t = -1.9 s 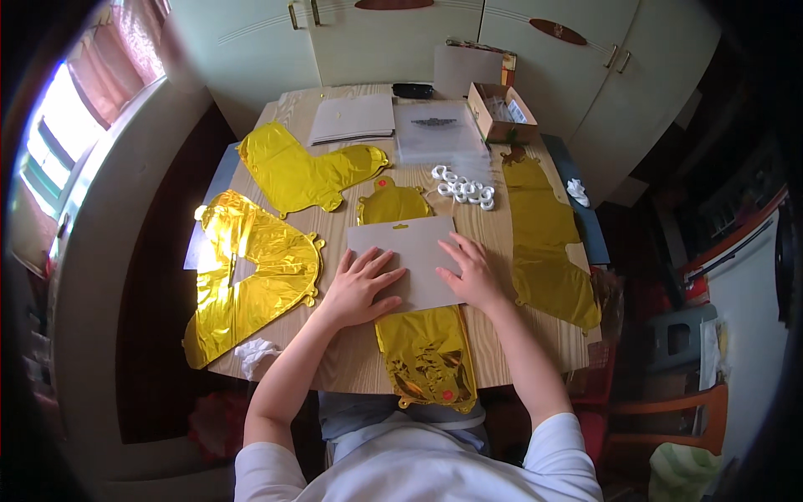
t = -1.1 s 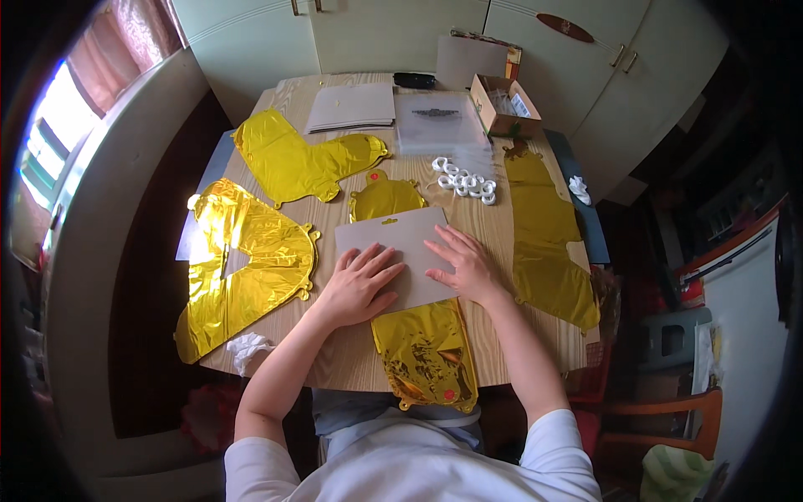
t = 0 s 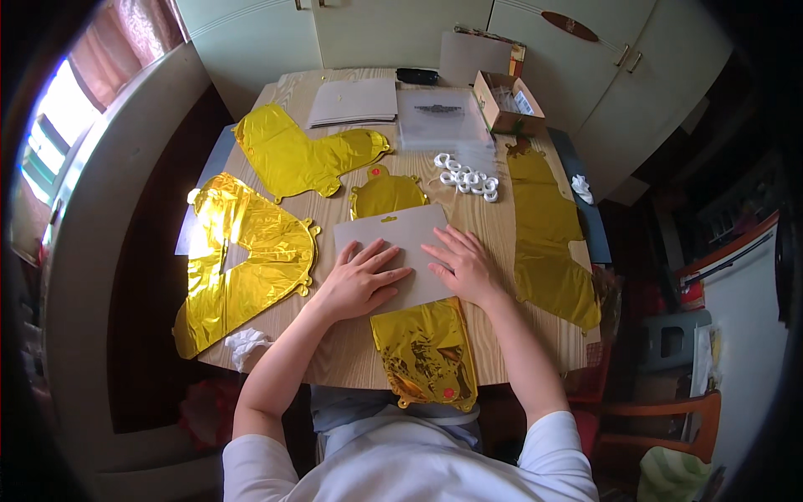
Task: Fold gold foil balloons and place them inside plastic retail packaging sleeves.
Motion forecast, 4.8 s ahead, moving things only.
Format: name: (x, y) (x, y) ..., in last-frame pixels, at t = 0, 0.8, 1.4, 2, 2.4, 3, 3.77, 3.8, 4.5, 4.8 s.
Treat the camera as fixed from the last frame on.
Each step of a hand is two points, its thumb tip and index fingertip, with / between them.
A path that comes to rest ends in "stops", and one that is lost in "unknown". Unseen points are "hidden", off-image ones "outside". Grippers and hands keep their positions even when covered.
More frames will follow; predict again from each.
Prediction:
right hand: (430, 267)/(425, 245) (423, 288)/(428, 247) (427, 283)/(433, 252) (433, 283)/(439, 253) (431, 286)/(440, 252) (431, 284)/(440, 250) (426, 301)/(438, 250) (425, 301)/(438, 250) (462, 392)/(431, 369) (446, 354)/(439, 343)

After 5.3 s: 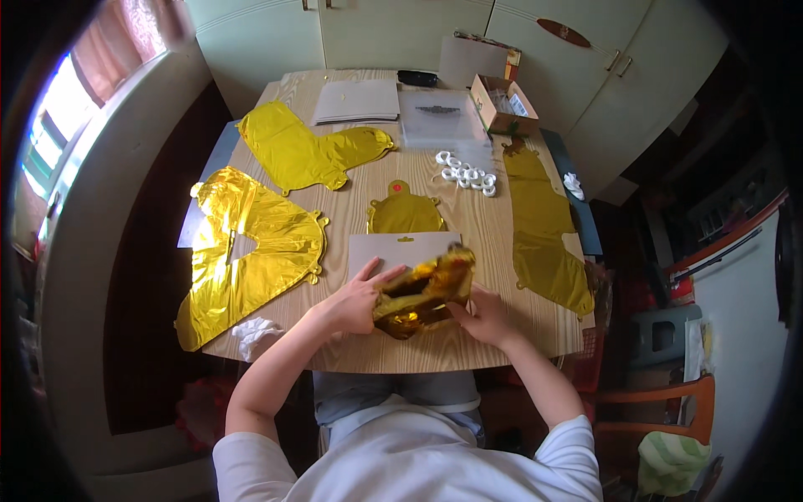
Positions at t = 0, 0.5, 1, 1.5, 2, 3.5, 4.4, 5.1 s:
printed cardboard insert card: (404, 264) (403, 287) (400, 309) stops
left hand: (392, 319)/(418, 299) (370, 317)/(396, 305) (374, 378)/(383, 363) (421, 402)/(433, 364) (426, 399)/(431, 353) (425, 404)/(434, 352) (423, 403)/(424, 346) (405, 381)/(360, 328)
right hand: (449, 306)/(452, 296) (437, 297)/(439, 283) (431, 323)/(440, 313) (432, 318)/(445, 312) (432, 317)/(444, 310) (425, 274)/(421, 254) (431, 359)/(461, 304) (440, 344)/(458, 300)

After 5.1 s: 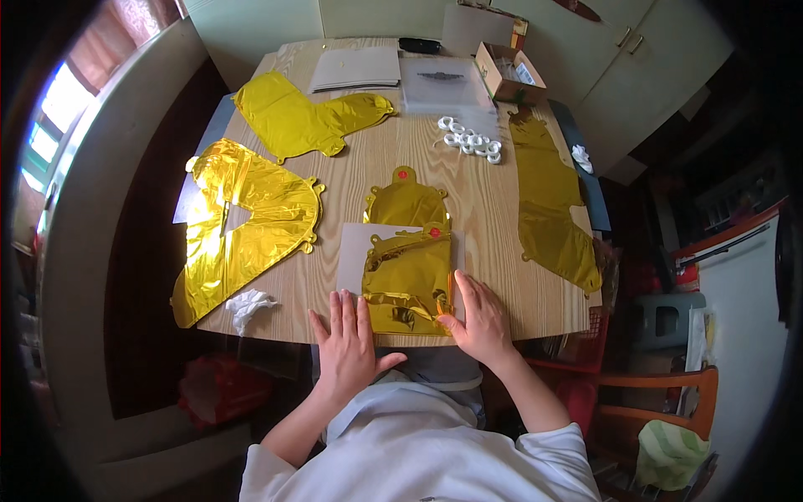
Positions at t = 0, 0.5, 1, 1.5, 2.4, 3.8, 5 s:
left hand: (404, 356)/(357, 300) (429, 367)/(410, 300) unknown
right hand: (441, 317)/(461, 270) (444, 314)/(459, 272) (441, 287)/(454, 241) (444, 245)/(444, 207) (434, 355)/(433, 329) (390, 318)/(375, 284) (448, 232)/(451, 219)

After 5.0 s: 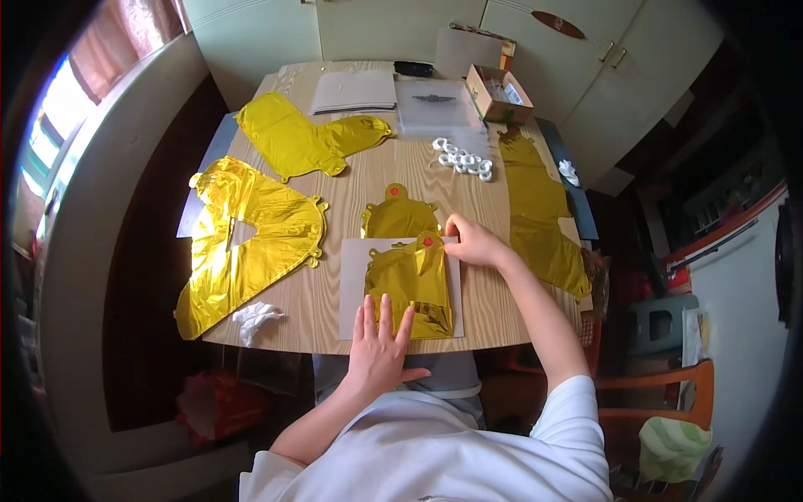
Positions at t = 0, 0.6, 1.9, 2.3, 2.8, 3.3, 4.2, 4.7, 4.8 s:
printed cardboard insert card: (400, 286) (475, 166) (500, 242) stops
left hand: (426, 372)/(409, 306) (425, 372)/(409, 307) (428, 381)/(424, 318) (429, 382)/(423, 316) unknown
right hand: (445, 247)/(447, 235) (550, 169)/(550, 166) (466, 329)/(454, 311) (445, 349)/(434, 327) (462, 316)/(451, 303) (458, 318)/(448, 310) (454, 300)/(447, 287) (450, 262)/(444, 252) (448, 256)/(442, 244)

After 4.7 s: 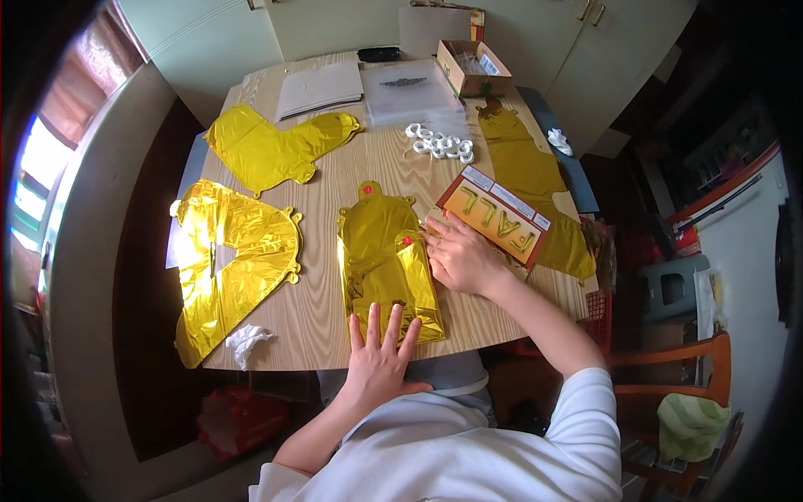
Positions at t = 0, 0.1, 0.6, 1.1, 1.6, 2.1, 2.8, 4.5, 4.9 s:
printed cardboard insert card: (487, 227) (487, 226) (485, 222) (485, 225) (482, 226) (482, 226) (487, 228) (390, 331) (388, 314)
folded gold foil balloon: (386, 265) (387, 265) (387, 265) (387, 267) (382, 267) (386, 266) (387, 267) (383, 247) (380, 241)
right hand: (436, 257)/(429, 247) (434, 251)/(427, 238) (459, 244)/(464, 202) (474, 245)/(484, 197) (421, 289)/(404, 263) (355, 290)/(346, 271) (471, 216)/(492, 171) (413, 233)/(408, 216) (413, 232)/(409, 217)

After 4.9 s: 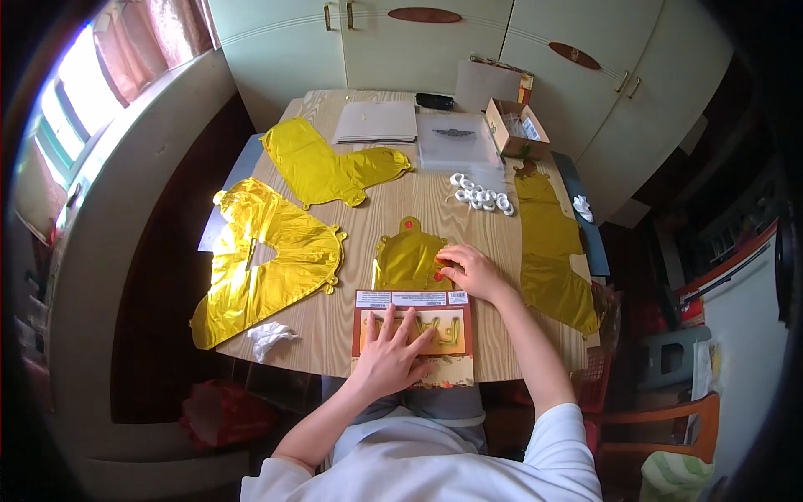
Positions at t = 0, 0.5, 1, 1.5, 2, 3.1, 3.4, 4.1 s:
right hand: (443, 270)/(441, 256) (441, 248)/(445, 228) (435, 257)/(436, 250) (436, 254)/(434, 248) (431, 250)/(438, 230) (436, 266)/(429, 264) (431, 283)/(427, 274) (437, 260)/(437, 261)

